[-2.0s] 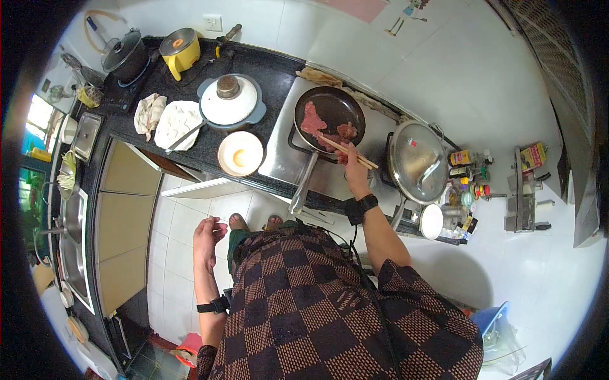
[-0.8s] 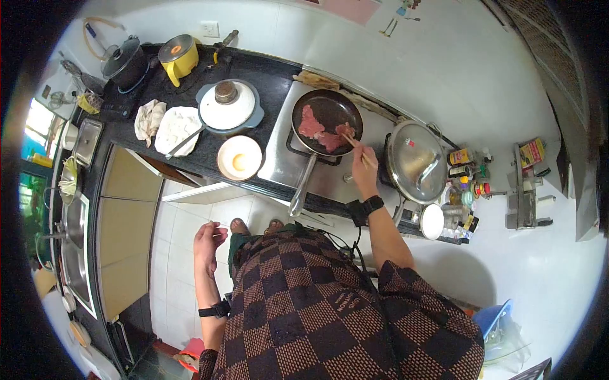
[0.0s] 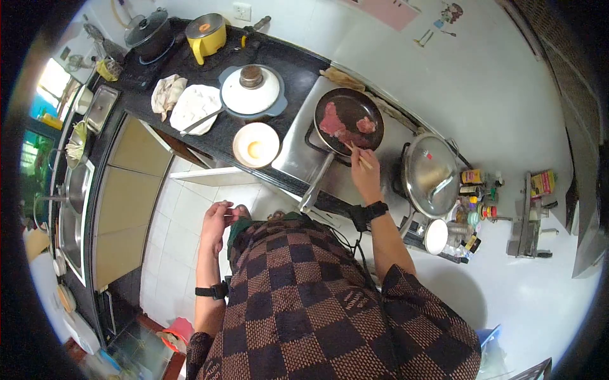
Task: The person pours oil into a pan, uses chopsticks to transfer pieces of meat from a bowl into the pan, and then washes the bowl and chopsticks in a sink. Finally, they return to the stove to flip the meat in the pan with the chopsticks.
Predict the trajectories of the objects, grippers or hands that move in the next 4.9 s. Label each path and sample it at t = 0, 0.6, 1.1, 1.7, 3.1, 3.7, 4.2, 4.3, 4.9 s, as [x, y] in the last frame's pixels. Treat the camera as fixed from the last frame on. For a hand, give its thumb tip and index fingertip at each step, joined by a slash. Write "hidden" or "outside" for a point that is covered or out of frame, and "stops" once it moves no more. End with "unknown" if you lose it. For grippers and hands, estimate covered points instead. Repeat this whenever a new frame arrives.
wooden chopsticks: [360, 158] [363, 166] [358, 164] [146, 213] [65, 215] [61, 201] [60, 186] [60, 183] [60, 180]
large white bowl with brown rim: [256, 145] [256, 145] [229, 166] [112, 252] [67, 284] [65, 239] [64, 229] [66, 227] [70, 226]
left hand: [226, 201]/[234, 205] [249, 160]/[247, 155] [220, 186]/[221, 177] [122, 265]/[118, 256] [74, 292]/[73, 289] [68, 248]/[72, 245] [67, 237]/[71, 237] [69, 236]/[73, 236] [72, 232]/[76, 231]
right hand: [357, 149]/[357, 154] [365, 158]/[365, 157] [357, 158]/[358, 154] [143, 209]/[143, 203] [63, 213]/[63, 210] [60, 201]/[58, 193] [59, 187]/[59, 183] stops

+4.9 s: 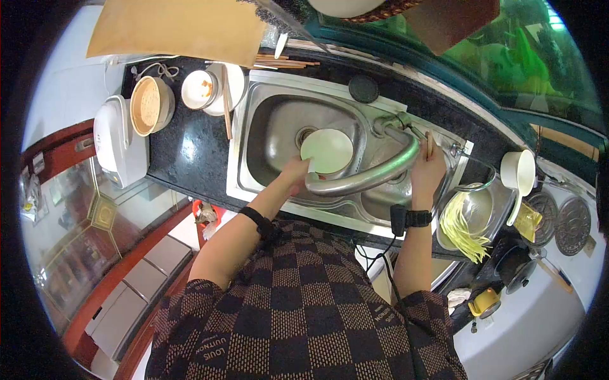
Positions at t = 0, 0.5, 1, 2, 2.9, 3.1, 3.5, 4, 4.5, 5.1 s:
wooden chopsticks: [429, 145] [424, 151] [425, 153] [354, 197] [249, 187] [246, 172] [250, 161] [362, 209] [408, 169] hidden
large white bowl with brown rim: [326, 151] [323, 155] [292, 159] [193, 152] [197, 138] stops
small white bowl: [199, 89] [199, 89] [199, 89] [199, 89] [203, 87] [201, 88] [203, 88] [182, 93] [304, 154] [317, 152]
left hand: [316, 157]/[317, 155] [312, 161]/[311, 165] [283, 168]/[270, 143] [189, 168]/[193, 160] [194, 95]/[198, 88] [193, 96]/[203, 90] [196, 95]/[205, 85] [176, 101]/[184, 89] [292, 155]/[303, 158] [313, 157]/[321, 159]
right hand: [426, 142]/[429, 136] [421, 147]/[424, 143] [418, 148]/[423, 145] [345, 198]/[351, 192] [246, 189]/[252, 184] [243, 174]/[249, 170] [248, 165]/[255, 160] [353, 206]/[359, 206] [408, 161]/[424, 152] [425, 143]/[429, 137]

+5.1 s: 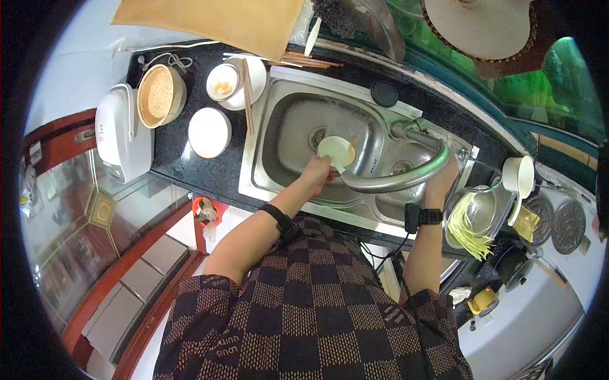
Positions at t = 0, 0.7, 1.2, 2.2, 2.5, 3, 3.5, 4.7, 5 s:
small white bowl: [336, 152] [303, 148] [174, 156] [180, 150] stops
small white bowl: [223, 82] [223, 82] [223, 82] [219, 82] [221, 81] [225, 83] [207, 81] [330, 143] [334, 143]
left hand: [332, 157]/[339, 159] [292, 154]/[283, 138] [175, 169]/[172, 157] [213, 87]/[208, 87] [213, 85]/[209, 83] [213, 83]/[206, 84] [201, 92]/[194, 84] [328, 151]/[319, 135] [332, 153]/[321, 143]
right hand: [441, 147]/[444, 141] [432, 154]/[440, 148] [430, 165]/[437, 160] [436, 155]/[441, 151] [435, 155]/[438, 152] [434, 157]/[442, 149] [434, 156]/[439, 150] [439, 150]/[444, 148] [439, 150]/[443, 148]

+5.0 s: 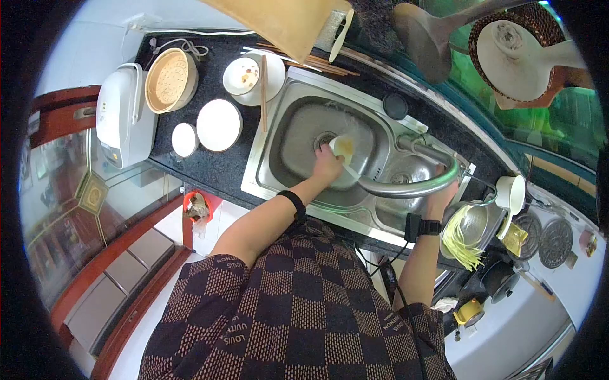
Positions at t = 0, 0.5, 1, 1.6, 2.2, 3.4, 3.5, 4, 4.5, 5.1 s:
small white bowl: [342, 149] [328, 150] [229, 136] [187, 142] stops
small white bowl: [241, 76] [241, 76] [241, 76] [241, 76] [242, 77] [341, 152] [341, 153] [336, 149] [304, 158] [215, 169]
left hand: [339, 158]/[328, 148] [332, 163]/[321, 146] [214, 148]/[207, 137] [185, 151]/[190, 151] [232, 84]/[224, 82] [337, 158]/[333, 151] [339, 159]/[335, 155] [341, 161]/[326, 143] [292, 160]/[285, 145] [213, 173]/[211, 167]

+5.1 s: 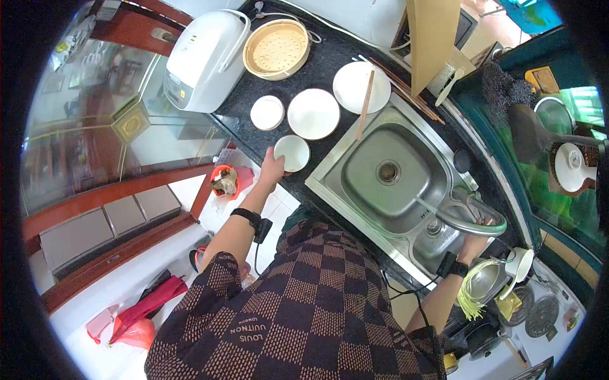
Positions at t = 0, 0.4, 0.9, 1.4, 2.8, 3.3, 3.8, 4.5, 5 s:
wooden chopsticks: hidden [430, 227] [407, 201] [384, 184] [376, 132] [412, 123] [422, 121] [377, 164] [415, 216]
large white bowl with brown rim: [313, 114] [313, 114] [313, 114] [313, 114] [313, 114] [313, 114] [311, 115] [344, 86] [362, 85]
small white bowl: [267, 113] [268, 112] [258, 141] [289, 153] [309, 122] [303, 121] [299, 117] [334, 84] [354, 81]
small white bowl: [266, 112] [266, 112] [257, 140] [287, 153] [308, 121] [302, 121] [298, 117] [333, 84] [355, 82]
small white bowl: [291, 153] [291, 153] [291, 153] [291, 153] [310, 122] [305, 120] [302, 117] [336, 86] [355, 82]
brown wooden chopsticks: [365, 104] [365, 104] [365, 104] [365, 104] [366, 98] [396, 89] [393, 85] [393, 92] [393, 92]
left hand: [284, 156]/[281, 149] [263, 116]/[263, 118] [250, 146]/[251, 138] [277, 154]/[276, 138] [298, 111]/[298, 103] [294, 112]/[289, 96] [298, 115]/[301, 106] [324, 89]/[328, 79] [345, 86]/[344, 82]
right hand: [481, 222]/[491, 217] [434, 226]/[437, 222] [402, 197]/[401, 197] [381, 182]/[384, 187] [371, 132]/[372, 136] [407, 121]/[409, 123] [415, 115]/[416, 116] [378, 168]/[380, 172] [415, 215]/[423, 208]

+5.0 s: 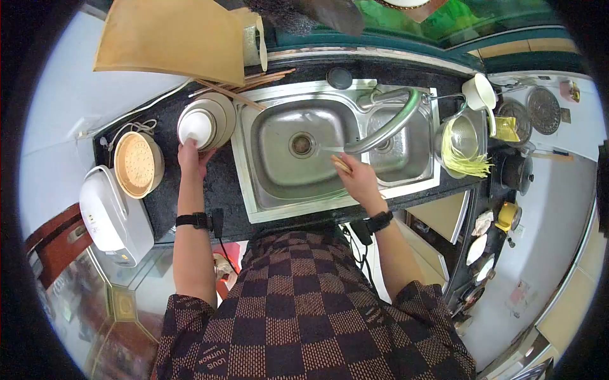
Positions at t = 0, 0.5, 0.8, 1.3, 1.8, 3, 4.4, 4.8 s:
wooden chopsticks: [341, 165] [353, 161] [394, 137] [405, 107] [430, 175] [425, 357] [469, 319] [467, 317]
left hand: [195, 138]/[196, 133] [191, 130]/[200, 134] [228, 151]/[231, 152] [326, 137]/[330, 136] [319, 157]/[311, 139] [427, 241]/[428, 237] [453, 308]/[453, 305] [454, 316]/[455, 308]
right hand: [339, 166]/[340, 153] [351, 160]/[349, 151] [393, 141]/[395, 125] [407, 114]/[411, 99] [435, 170]/[427, 178] [427, 359]/[426, 355] [471, 318]/[471, 316] [468, 318]/[469, 315]

